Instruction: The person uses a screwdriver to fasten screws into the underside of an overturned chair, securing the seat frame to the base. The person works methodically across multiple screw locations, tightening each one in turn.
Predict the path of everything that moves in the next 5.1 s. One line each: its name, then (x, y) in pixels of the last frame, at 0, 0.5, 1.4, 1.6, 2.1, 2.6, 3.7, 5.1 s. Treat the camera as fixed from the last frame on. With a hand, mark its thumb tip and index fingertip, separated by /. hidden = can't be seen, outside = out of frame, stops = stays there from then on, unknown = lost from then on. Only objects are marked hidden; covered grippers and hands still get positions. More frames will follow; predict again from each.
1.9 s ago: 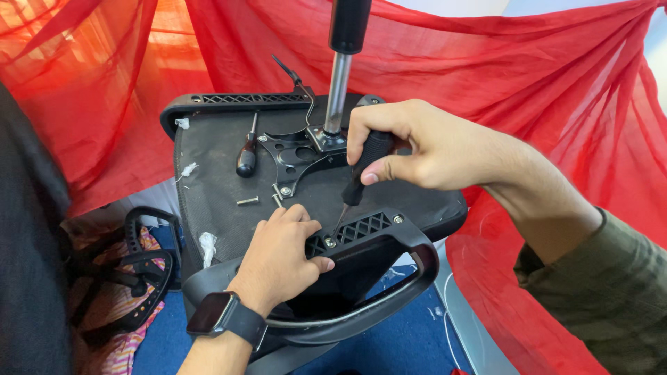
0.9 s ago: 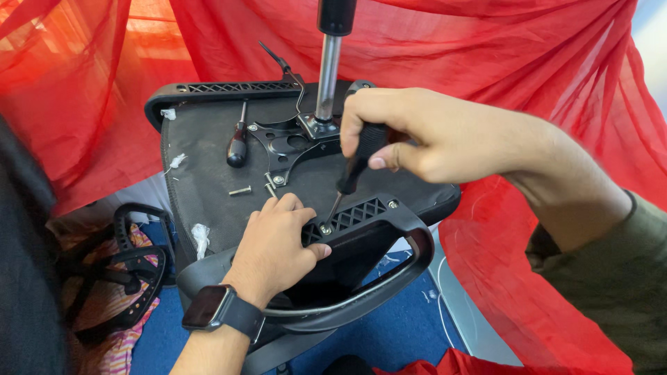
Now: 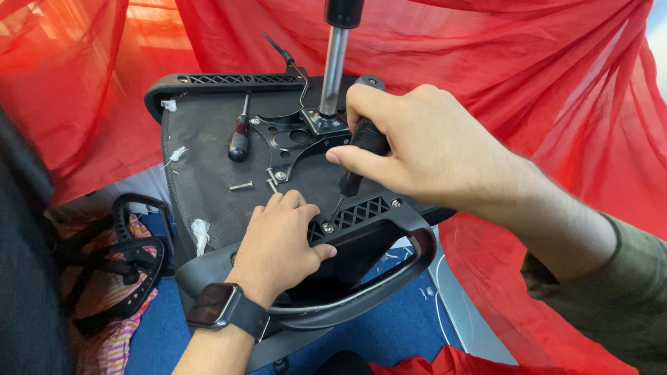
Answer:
large black-handled screwdriver: (356, 169) (358, 166) (352, 157) (359, 155) (355, 158) (358, 159) (358, 157) (363, 162)
left hand: (332, 256)/(319, 214) (332, 256)/(317, 219) (333, 259)/(334, 214) (334, 260)/(336, 214) (335, 259)/(336, 214) (334, 259)/(336, 213) (334, 258)/(329, 210) (339, 248)/(334, 221)
right hand: (334, 155)/(358, 123) (357, 183)/(344, 159) (357, 149)/(336, 105) (346, 135)/(369, 114) (340, 141)/(349, 94) (365, 163)/(345, 154) (363, 160)/(338, 140) (352, 182)/(335, 160)

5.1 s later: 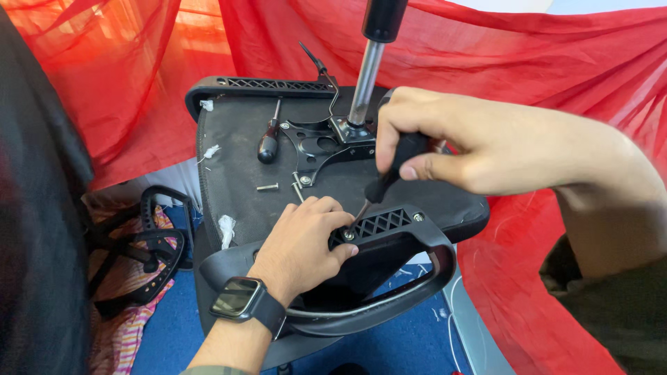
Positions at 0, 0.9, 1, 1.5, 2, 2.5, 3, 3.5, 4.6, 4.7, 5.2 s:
large black-handled screwdriver: (390, 171) (381, 166) (385, 165) (380, 169) (373, 164) (386, 161) (394, 163) (403, 160) (373, 158) (379, 153) (371, 158)
right hand: (379, 188)/(362, 167) (392, 148)/(406, 112) (380, 145)/(392, 127) (351, 175)/(341, 149) (344, 173)/(342, 126) (377, 137)/(399, 128) (391, 130)/(431, 141) (409, 126)/(436, 115) (362, 176)/(335, 109) (386, 134)/(414, 116) (369, 171)/(351, 136)

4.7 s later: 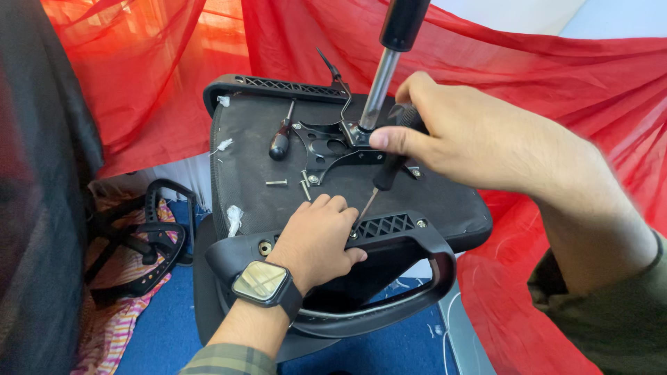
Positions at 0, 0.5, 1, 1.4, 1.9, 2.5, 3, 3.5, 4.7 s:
large black-handled screwdriver: (393, 161) (389, 165) (388, 158) (413, 162) (451, 165) (459, 181) (455, 194) (456, 191) (442, 182)
left hand: (360, 260)/(348, 230) (356, 259)/(351, 227) (353, 257)/(347, 225) (349, 256)/(345, 222) (337, 253)/(325, 234) (380, 256)/(375, 221) (382, 270)/(376, 232) stops
right hand: (401, 143)/(429, 128) (386, 177)/(371, 143) (379, 169)/(367, 114) (414, 141)/(423, 122) (454, 143)/(468, 127) (462, 164)/(475, 150) (442, 171)/(481, 160) (449, 183)/(459, 169) (447, 172)/(467, 145)

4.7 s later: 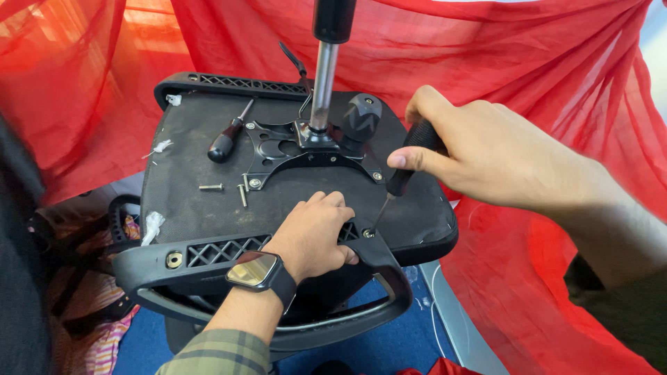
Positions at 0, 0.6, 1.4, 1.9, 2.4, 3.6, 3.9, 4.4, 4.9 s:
left hand: (353, 264)/(349, 224) (353, 263)/(351, 221) (368, 249)/(369, 225) (367, 236)/(371, 226) (376, 243)/(373, 226) (379, 236)/(378, 229) (378, 239)/(369, 230) (376, 238)/(369, 230) (387, 220)/(392, 205)
right hand: (408, 160)/(426, 128) (425, 175)/(414, 168) (408, 172)/(393, 146) (408, 172)/(393, 154) (410, 170)/(397, 164) (408, 164)/(411, 117) (393, 166)/(387, 157) (398, 175)/(386, 140) (414, 151)/(424, 102)

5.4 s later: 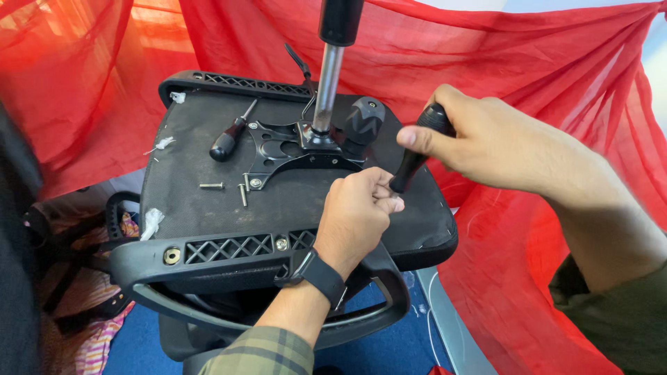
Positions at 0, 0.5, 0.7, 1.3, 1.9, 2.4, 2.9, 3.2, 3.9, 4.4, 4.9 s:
left hand: (400, 203)/(395, 183) (398, 224)/(387, 204) (390, 217)/(397, 210) (394, 226)/(372, 218) (390, 218)/(388, 213) (393, 210)/(401, 202) (399, 225)/(375, 212) (394, 215)/(393, 210) (392, 214)/(393, 207) (388, 235)/(378, 217) (349, 246)/(356, 223)
right hand: (421, 141)/(452, 137) (424, 152)/(438, 116) (412, 151)/(416, 140) (398, 136)/(440, 142) (390, 142)/(414, 123) (397, 137)/(414, 128) (398, 136)/(418, 130) (402, 141)/(414, 99) (405, 143)/(412, 118) (405, 165)/(419, 130) (426, 152)/(437, 128)

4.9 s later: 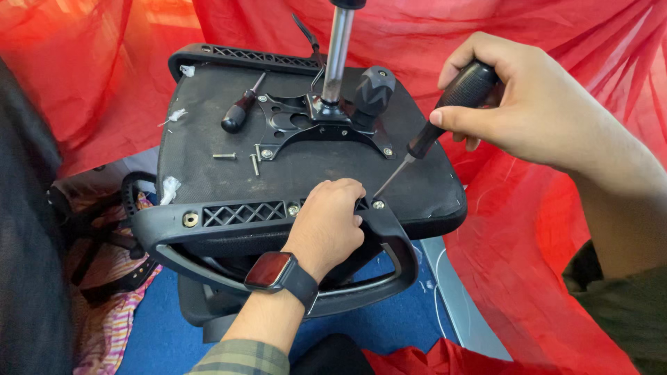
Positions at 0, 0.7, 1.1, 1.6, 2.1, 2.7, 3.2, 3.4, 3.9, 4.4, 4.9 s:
large black-handled screwdriver: (430, 132) (428, 143) (423, 142) (420, 140) (414, 130) (422, 139) (427, 139) stops
left hand: (357, 221)/(363, 198) (347, 225)/(366, 202) (347, 227)/(372, 205) (346, 224)/(364, 200) (374, 210)/(374, 185) (377, 212)/(375, 204) (376, 214)/(370, 209) (378, 213)/(371, 207) (380, 215)/(376, 209) (383, 216)/(382, 204) (382, 219)/(379, 209)
right hand: (435, 118)/(446, 92) (437, 150)/(430, 121) (437, 149)/(424, 123) (415, 123)/(422, 100) (409, 143)/(396, 84) (409, 123)/(414, 116) (418, 148)/(415, 137) (421, 121)/(427, 110) (437, 109)/(448, 110) (423, 108)/(441, 108) (416, 107)/(444, 87)

